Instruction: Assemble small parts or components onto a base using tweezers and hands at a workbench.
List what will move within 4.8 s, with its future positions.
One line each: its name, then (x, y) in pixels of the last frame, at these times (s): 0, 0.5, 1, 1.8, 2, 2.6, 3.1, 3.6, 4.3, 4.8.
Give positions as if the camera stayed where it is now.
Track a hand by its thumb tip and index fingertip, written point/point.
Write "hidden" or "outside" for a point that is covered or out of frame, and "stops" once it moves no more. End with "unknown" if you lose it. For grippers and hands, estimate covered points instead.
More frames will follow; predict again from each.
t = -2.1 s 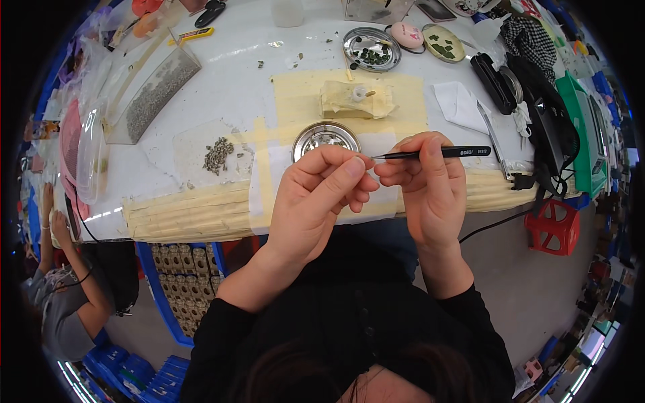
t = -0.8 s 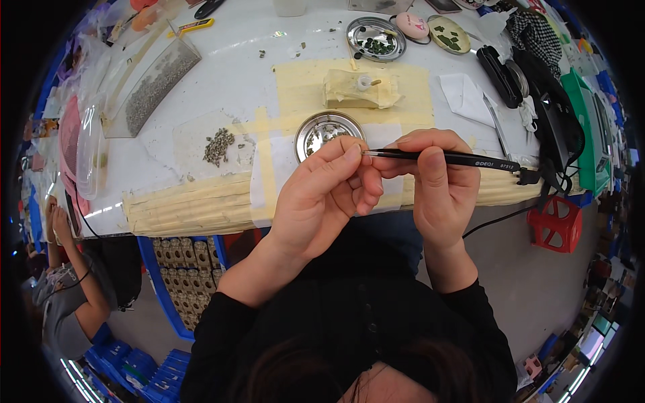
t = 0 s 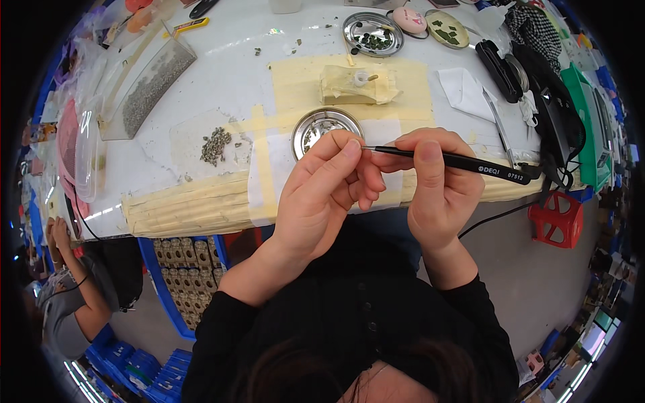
black tweezers: (447, 159) (441, 145) (438, 144) (439, 143) (438, 142) (435, 140) (451, 157) (454, 169) (459, 171) (456, 176)
tiny metal base piece: (361, 145) (356, 144) (357, 145) (356, 145) (355, 143) (357, 145) (367, 163) (364, 163) (371, 169) (366, 167)
left hand: (345, 139)/(364, 152) (336, 136)/(360, 152) (339, 138)/(361, 154) (337, 138)/(360, 155) (336, 138)/(358, 154) (338, 143)/(359, 158) (356, 172)/(359, 157) (355, 167)/(353, 158) (358, 175)/(365, 162) (358, 176)/(360, 161)
right hand: (424, 146)/(402, 140) (430, 135)/(400, 130) (426, 135)/(395, 134) (429, 131)/(396, 133) (426, 132)/(392, 133) (432, 127)/(397, 134) (454, 149)/(413, 144) (449, 163)/(412, 150) (457, 164)/(422, 151) (436, 171)/(418, 152)

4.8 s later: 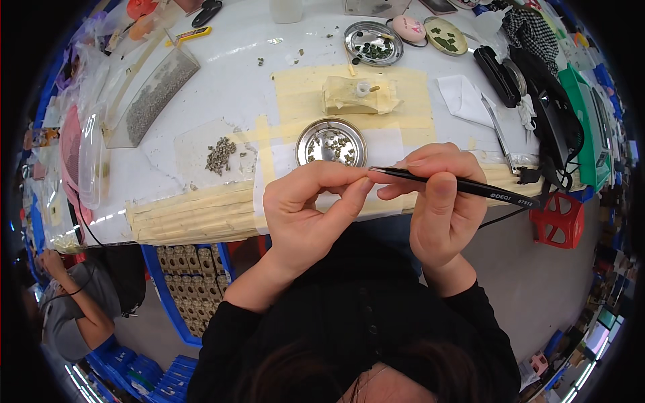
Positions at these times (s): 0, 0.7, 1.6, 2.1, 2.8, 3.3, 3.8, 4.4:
black tweezers: (457, 184) (450, 173) (442, 167) (456, 169) (445, 157) (440, 155) stops
tiny metal base piece: (369, 176) (362, 171) stops
left hand: (361, 185)/(364, 170) (348, 175)/(350, 169) (347, 175)/(350, 170) (346, 175)/(351, 169) (339, 170)/(357, 184) (341, 166)/(363, 183) stops
right hand: (437, 180)/(419, 161) (447, 167)/(412, 156) (431, 158)/(402, 156) (454, 161)/(418, 156) (438, 148)/(403, 151) stops

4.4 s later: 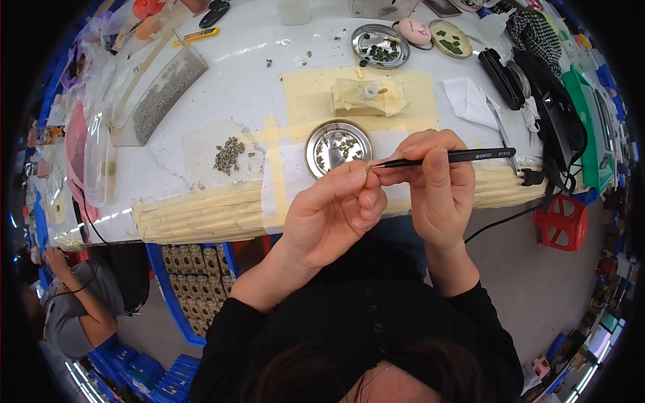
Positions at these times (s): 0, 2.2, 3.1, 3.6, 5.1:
black tweezers: (445, 157) (447, 167) (446, 166) (450, 165) (421, 157)
tiny metal base piece: (368, 169) (400, 193) (397, 192) (392, 192) (378, 186)
left hand: (350, 166)/(372, 180) (385, 191)/(400, 203) (381, 190)/(396, 202) (378, 201)/(379, 193) (364, 182)/(376, 193)
right hand: (441, 152)/(409, 152) (471, 166)/(436, 168) (465, 161)/(432, 168) (473, 158)/(442, 165) (447, 137)/(425, 143)

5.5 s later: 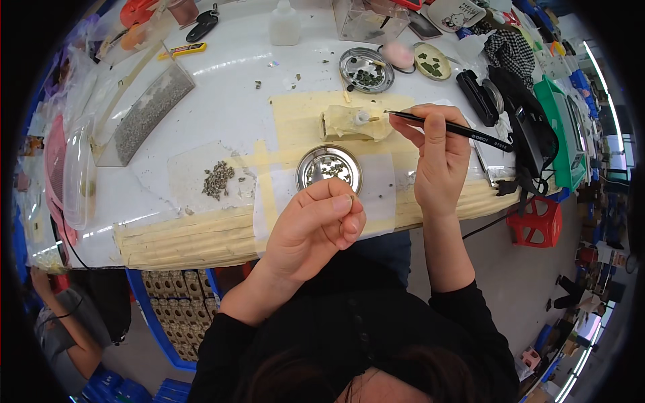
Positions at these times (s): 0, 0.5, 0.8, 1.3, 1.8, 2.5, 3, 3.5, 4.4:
black tweezers: (448, 127) (437, 129) (435, 132) (435, 134) (434, 134) (459, 134) (422, 168) (414, 170) (414, 171)
tiny metal base piece: (352, 197) (351, 191) (351, 191) (351, 192) (354, 189) (341, 183) (343, 189) stops
tiny green component: (385, 111) (371, 116) (372, 115) (372, 115) (371, 116) (398, 110) (347, 186) stops
left hand: (339, 197)/(352, 207) (339, 192)/(348, 199) (339, 190)/(348, 202) (338, 190)/(348, 203) (341, 187)/(351, 200) (327, 184)/(341, 194) (328, 185)/(343, 202) stops
right hand: (436, 115)/(416, 112) (416, 120)/(401, 117) (413, 121)/(401, 117) (412, 123)/(399, 119) (406, 123)/(398, 116) (449, 123)/(431, 114) (425, 160)/(385, 165) (416, 165)/(380, 168) (417, 165)/(380, 168)

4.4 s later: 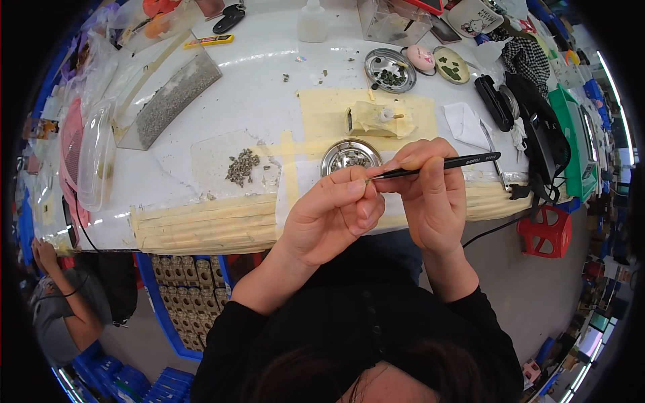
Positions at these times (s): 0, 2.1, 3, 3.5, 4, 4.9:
left hand: (353, 178)/(367, 190) (347, 179)/(367, 189) (347, 181)/(365, 192) (350, 181)/(364, 194) (351, 182)/(365, 195) (360, 195)/(371, 194)

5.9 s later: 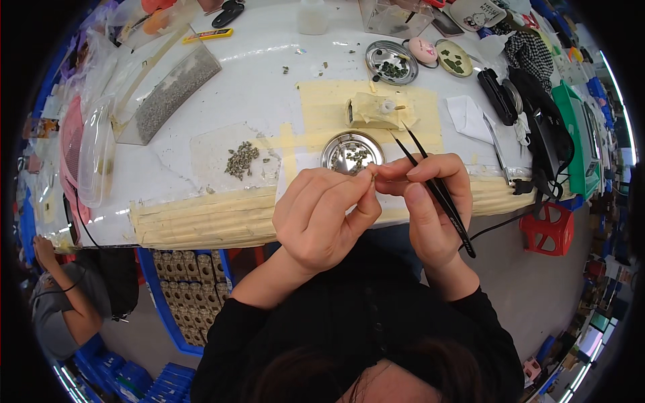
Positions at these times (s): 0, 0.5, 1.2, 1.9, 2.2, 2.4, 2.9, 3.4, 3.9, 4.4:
black tweezers: (437, 189) (435, 188) (438, 140) (474, 181) (464, 179) (463, 180) (457, 190) (452, 195) (451, 194) (459, 137)
tiny metal base piece: (372, 173) (369, 173) (352, 151) (359, 150) (361, 156) (363, 158) (360, 167) (362, 170) (361, 170) (363, 157)
needle applicator with tan handle: (400, 107) (400, 107) (400, 107) (432, 154) (418, 156) (419, 159) (419, 175) (412, 178) (412, 178) (426, 104)
left hand: (362, 179)/(365, 174) (360, 177)/(361, 176) (338, 153)/(348, 157) (342, 154)/(358, 166) (346, 157)/(366, 170) (346, 161)/(368, 169) (358, 180)/(357, 173) (362, 183)/(358, 174) (363, 182)/(359, 173) (353, 171)/(354, 160)
right hand: (408, 188)/(412, 172) (410, 187)/(408, 170) (411, 114)/(417, 103) (431, 153)/(445, 138) (420, 157)/(430, 147) (420, 160)/(430, 149) (428, 183)/(432, 166) (403, 180)/(419, 174) (408, 183)/(424, 171) (432, 104)/(442, 104)

